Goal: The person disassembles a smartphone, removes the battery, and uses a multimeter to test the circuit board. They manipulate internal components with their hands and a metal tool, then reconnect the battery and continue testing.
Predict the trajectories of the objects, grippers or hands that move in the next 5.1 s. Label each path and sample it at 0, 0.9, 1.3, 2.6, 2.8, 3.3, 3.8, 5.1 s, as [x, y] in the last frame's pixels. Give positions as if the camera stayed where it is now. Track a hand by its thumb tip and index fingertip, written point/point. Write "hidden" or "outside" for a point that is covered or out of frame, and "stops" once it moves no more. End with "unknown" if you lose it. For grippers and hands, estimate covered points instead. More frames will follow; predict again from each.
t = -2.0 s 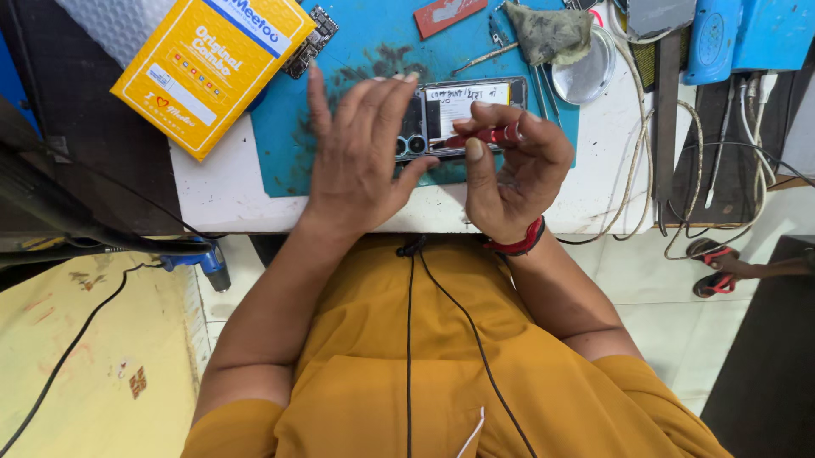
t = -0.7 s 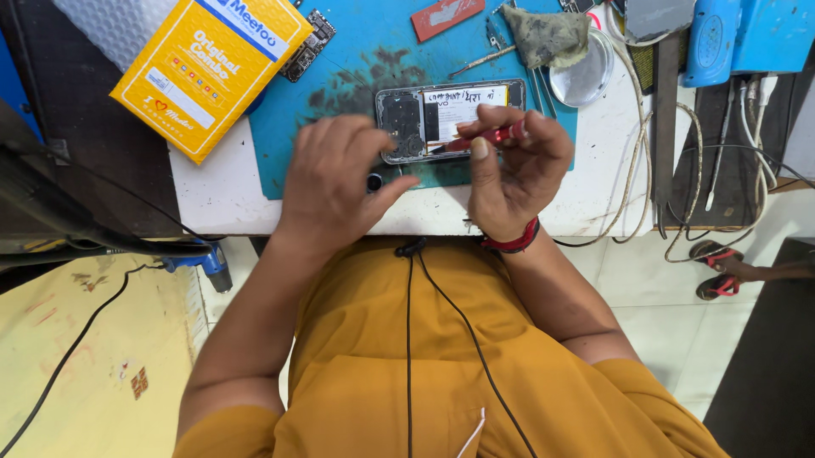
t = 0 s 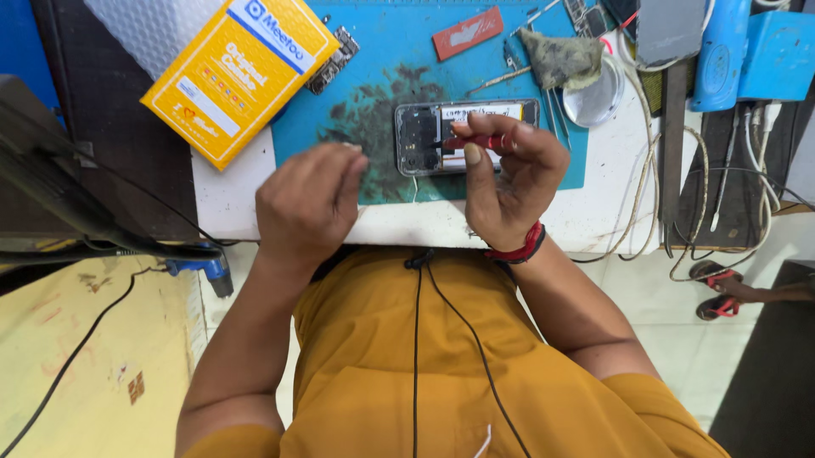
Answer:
red precision screwdriver: [476, 142] [472, 130] [457, 130] [459, 113] [455, 116] [454, 113] [482, 105] [439, 115]
left hand: [361, 154]/[352, 150] [403, 136]/[408, 91] [402, 138]/[409, 97] [399, 139]/[403, 89] [400, 139]/[404, 90] [415, 148]/[418, 107] [431, 150]/[425, 136] [436, 179]/[421, 93]
right hand: [471, 148]/[515, 129] [462, 134]/[493, 115] [456, 127]/[464, 108] [473, 118]/[476, 91] [468, 120]/[469, 98] [480, 122]/[475, 91] [498, 102]/[527, 62] [443, 122]/[448, 110]

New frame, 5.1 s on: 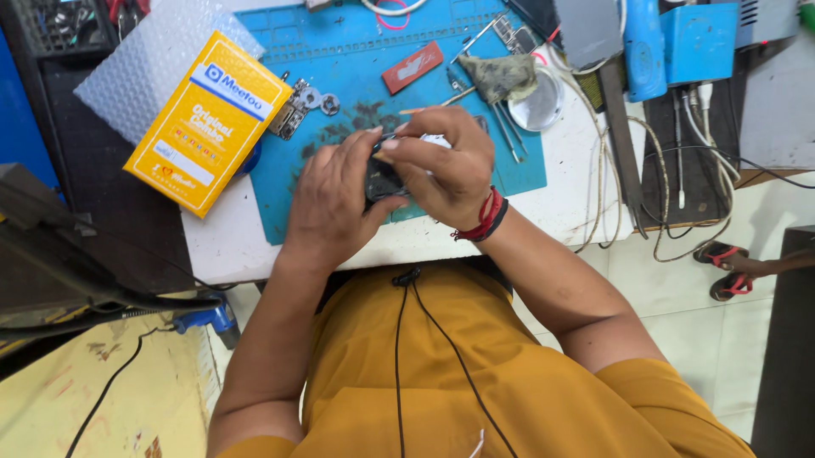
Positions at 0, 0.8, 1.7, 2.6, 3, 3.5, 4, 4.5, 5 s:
opened smartphone: [427, 159] [408, 164] [403, 171] [412, 167] [413, 166] [407, 168] [415, 168] [426, 165] [441, 160]
red precision screwdriver: [386, 148] hidden hidden hidden [402, 114] [388, 119] [379, 126] [366, 146] [351, 166]
left hand: [405, 203]/[374, 129] [398, 207]/[358, 120] [371, 167]/[363, 125] [376, 170]/[369, 124] [384, 167]/[370, 139] [355, 154]/[353, 139] [328, 146]/[327, 119] [355, 165]/[342, 123] [358, 167]/[342, 122]
right hand: [393, 152]/[390, 143] [386, 142]/[382, 113] [390, 135]/[385, 106] [394, 137]/[389, 109] [423, 114]/[435, 74] [404, 122]/[416, 85] [391, 130]/[395, 97] [363, 161]/[338, 151] [353, 140]/[321, 127]

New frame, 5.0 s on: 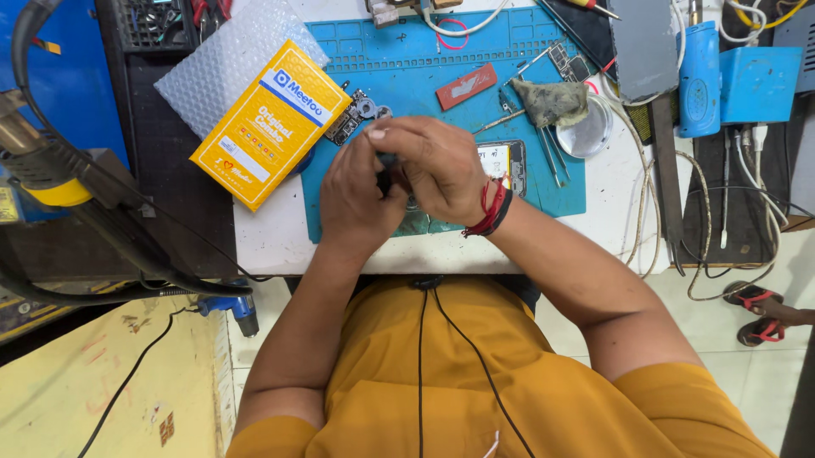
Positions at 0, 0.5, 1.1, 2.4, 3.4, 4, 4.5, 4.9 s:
opened smartphone: [481, 174] [485, 174] [483, 175] [482, 174] [454, 181] [456, 181] [450, 181] [453, 187]
red precision screwdriver: [397, 173] hidden hidden hidden [442, 105] [479, 91] [462, 78] [495, 59]
left hand: [397, 174]/[387, 130] [395, 173]/[390, 135] [399, 171]/[388, 141] [399, 175]/[386, 126] [388, 157]/[389, 146] [359, 163]/[367, 123] [424, 226]/[401, 134] [431, 220]/[396, 133]
right hand: [401, 149]/[374, 135] [407, 138]/[385, 118] [392, 143]/[378, 122] [398, 139]/[381, 111] [471, 93]/[484, 57] [488, 69]/[498, 39] [465, 79]/[459, 50] [472, 209]/[484, 158]

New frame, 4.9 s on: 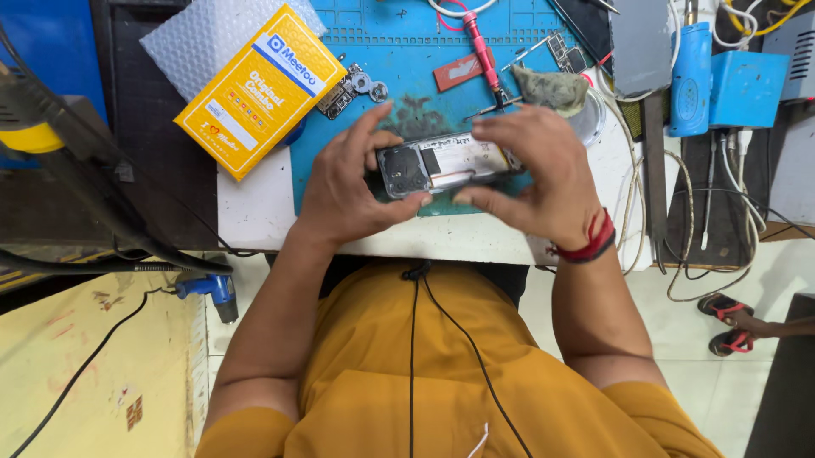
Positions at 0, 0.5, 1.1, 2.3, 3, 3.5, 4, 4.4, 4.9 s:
opened smartphone: [448, 163] [476, 140] [433, 37] [424, 92] [420, 55] [415, 24] [402, 22] [457, 27] [461, 75]
left hand: [424, 198]/[391, 104] [359, 139]/[359, 127] [459, 55]/[461, 32] [460, 96]/[461, 79] [443, 83]/[451, 47] [439, 58]/[444, 31] [426, 38]/[430, 19] [301, 14]/[445, 15] [452, 69]/[463, 67]
right hand: [466, 186]/[482, 131] [505, 148]/[517, 130] [488, 52]/[535, 39] [484, 82]/[514, 75] [482, 73]/[522, 64] [485, 56]/[511, 65] [450, 83]/[468, 91] [540, 35]/[555, 37] [517, 52]/[520, 45]

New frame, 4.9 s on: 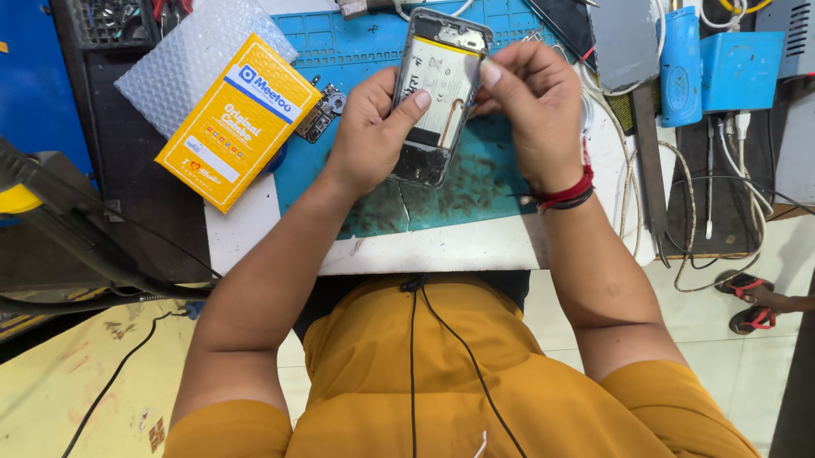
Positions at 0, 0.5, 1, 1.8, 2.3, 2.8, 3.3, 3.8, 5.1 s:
opened smartphone: [437, 98] [420, 70] [422, 71] [384, 59] [352, 47] [356, 47] [351, 38] [392, 88] [394, 135]
left hand: [426, 93]/[438, 89] [408, 77]/[413, 58] [412, 81]/[415, 62] [371, 59]/[378, 53] [338, 53]/[342, 38] [340, 56]/[346, 38] [336, 54]/[339, 37] [235, 159]/[366, 101] [406, 162]/[405, 143]
right hand: [490, 72]/[492, 65] [442, 105]/[461, 93] [439, 106]/[460, 95] [418, 143]/[443, 126] [416, 124]/[438, 113] [429, 111]/[453, 103] [415, 117]/[429, 128] [482, 83]/[493, 74] [427, 143]/[450, 123]

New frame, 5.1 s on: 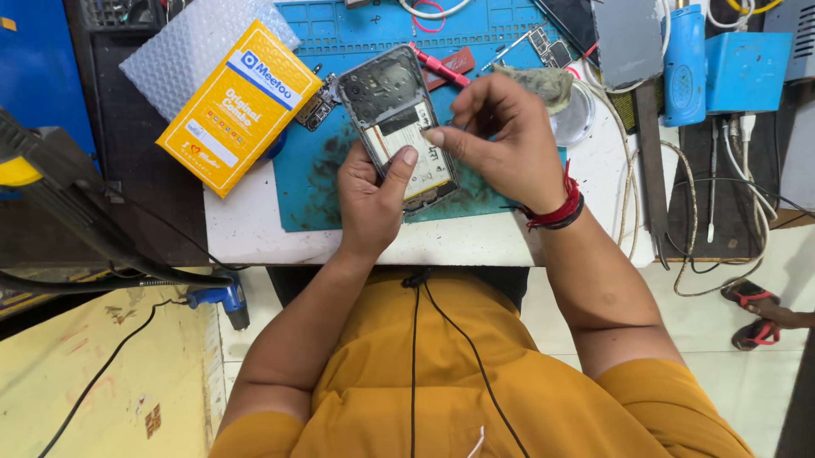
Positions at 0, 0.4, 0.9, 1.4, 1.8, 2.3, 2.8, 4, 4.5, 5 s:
opened smartphone: [399, 129] [399, 131] [417, 141] [434, 149] [404, 106] [372, 136] [373, 142] [369, 137] [395, 184] [415, 246]
left hand: [410, 156]/[410, 136] [413, 155]/[412, 134] [428, 163]/[426, 139] [437, 168]/[438, 148] [352, 152]/[409, 123] [274, 149]/[322, 74] [283, 154]/[341, 81] [293, 143]/[344, 82] [313, 139]/[406, 113] [414, 159]/[474, 207]
right hand: [431, 136]/[455, 117] [434, 145]/[449, 135] [440, 121]/[456, 128] [456, 103]/[476, 117] [415, 170]/[438, 79] [398, 196]/[397, 128] [391, 189]/[400, 129] [390, 190]/[393, 119] [431, 158]/[438, 112] [483, 221]/[477, 199]

